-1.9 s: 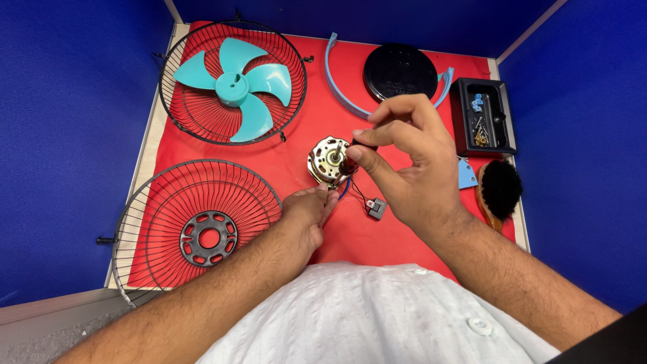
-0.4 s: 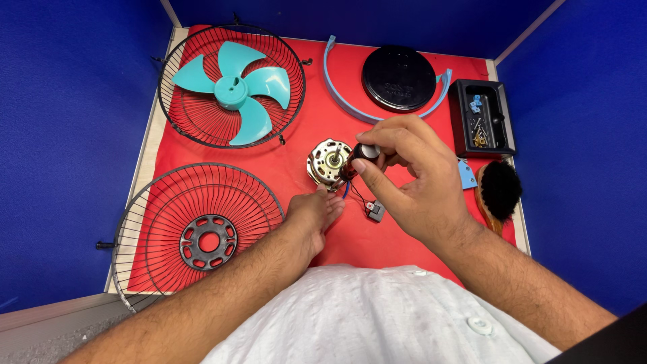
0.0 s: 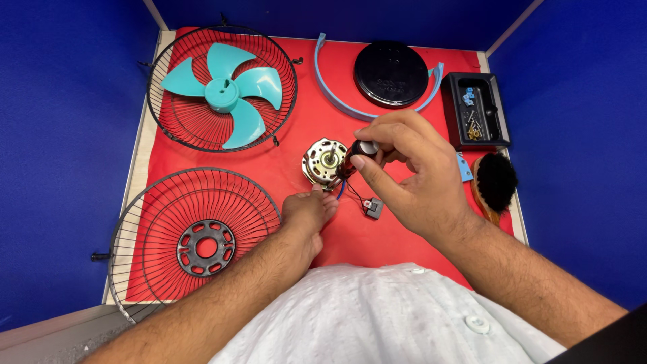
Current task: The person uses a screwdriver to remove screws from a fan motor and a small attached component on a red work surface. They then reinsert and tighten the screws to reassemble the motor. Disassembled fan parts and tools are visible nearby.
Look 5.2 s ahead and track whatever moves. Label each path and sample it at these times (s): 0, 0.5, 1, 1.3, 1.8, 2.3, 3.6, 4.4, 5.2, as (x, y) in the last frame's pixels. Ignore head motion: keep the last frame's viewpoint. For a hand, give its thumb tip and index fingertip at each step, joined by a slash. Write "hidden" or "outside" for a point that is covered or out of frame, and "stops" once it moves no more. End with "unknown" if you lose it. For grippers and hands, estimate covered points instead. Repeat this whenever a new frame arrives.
red and black screwdriver: (353, 160) (357, 159) (353, 156) (346, 162) (340, 159) (343, 165) stops
right hand: (358, 160)/(359, 138) (358, 162)/(365, 134) (356, 158)/(361, 128) (345, 166)/(352, 140) (352, 155)/(349, 132) (354, 161)/(356, 140) (351, 171)/(362, 145) (353, 166)/(352, 148) (349, 162)/(350, 138)

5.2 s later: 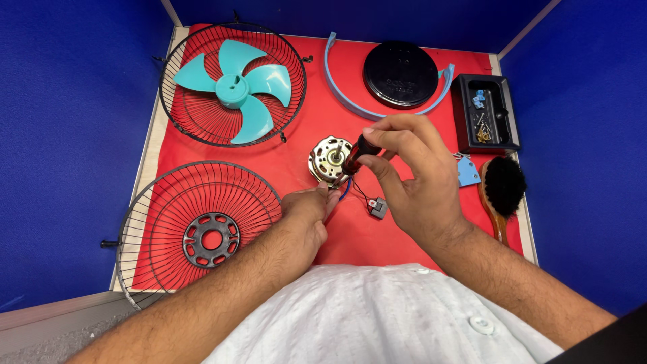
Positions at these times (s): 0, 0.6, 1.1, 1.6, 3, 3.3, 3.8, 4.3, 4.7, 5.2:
red and black screwdriver: (354, 161) (351, 160) (350, 158) (352, 161) (343, 160) (344, 158) (346, 161) (346, 160) (341, 160) (336, 161)
right hand: (363, 159)/(366, 134) (354, 161)/(364, 137) (354, 160)/(365, 138) (361, 158)/(367, 139) (356, 156)/(356, 138) (345, 163)/(355, 138) (351, 156)/(361, 137) (347, 166)/(360, 143) (352, 163)/(354, 140) (348, 161)/(343, 133)

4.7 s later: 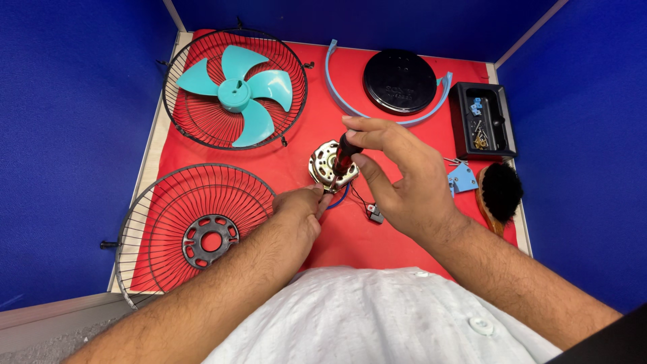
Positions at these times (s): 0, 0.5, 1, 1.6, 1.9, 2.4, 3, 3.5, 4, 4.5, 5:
left hand: (320, 185)/(319, 186) (319, 185)/(321, 188) (318, 186)/(319, 186) (319, 185)/(320, 185) (318, 185)/(318, 185) (319, 185)/(319, 187) (319, 186)/(320, 188) (318, 186)/(318, 188) (319, 185)/(320, 186) (315, 196)/(327, 193) (327, 211)/(329, 194)
right hand: (353, 164)/(356, 142) (350, 163)/(345, 135) (351, 160)/(345, 140) (342, 162)/(350, 136) (351, 152)/(352, 131) (351, 155)/(357, 136) (353, 155)/(355, 136) (354, 157)/(344, 130) (350, 155)/(347, 128) (349, 159)/(357, 143) (351, 157)/(360, 143)

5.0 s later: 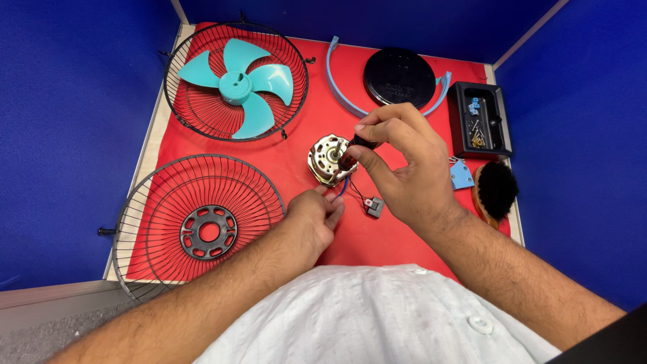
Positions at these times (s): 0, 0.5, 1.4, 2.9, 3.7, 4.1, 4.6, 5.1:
red and black screwdriver: (350, 158) (356, 155) (404, 160) (400, 180) (400, 180) (399, 180) (470, 170) (444, 195)
metal fan motor with wired capacitor: (332, 159) (331, 160) (337, 154) (367, 168) (371, 167) stops
left hand: (326, 206)/(328, 189) (325, 195)/(335, 188) (344, 181)/(317, 141) (359, 194)/(353, 155) (361, 188)/(358, 159) (363, 195)/(363, 150) (360, 189)/(365, 150) (364, 188)/(365, 152)
right hand: (353, 151)/(363, 137) (366, 140)/(372, 123) (429, 164)/(435, 167) (386, 171)/(382, 155) (412, 170)/(418, 160) (395, 192)/(407, 181) (488, 192)/(492, 180) (473, 204)/(469, 194)

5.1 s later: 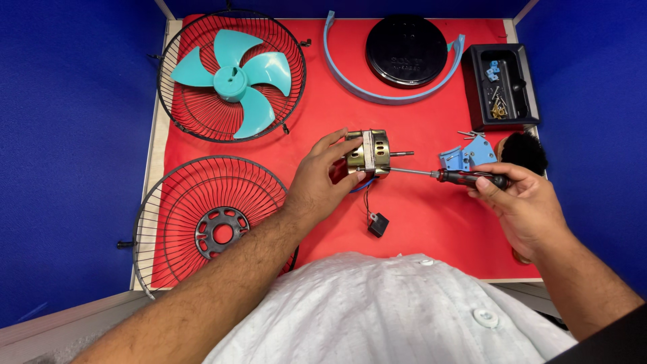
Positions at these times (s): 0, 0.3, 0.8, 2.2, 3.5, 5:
right hand: (481, 182)/(477, 171) (476, 181)/(472, 171) (478, 180)/(473, 170) (488, 168)/(489, 155) (493, 152)/(477, 170) (482, 151)/(462, 163)

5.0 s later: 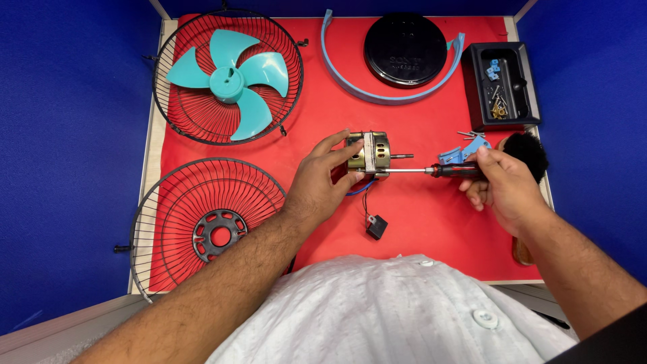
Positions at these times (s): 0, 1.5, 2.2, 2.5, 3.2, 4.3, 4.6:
right hand: (482, 149)/(463, 162) (476, 152)/(463, 172) (478, 150)/(458, 173) (474, 165)/(471, 160) (473, 160)/(464, 154) (470, 152)/(466, 164) (477, 144)/(459, 160)

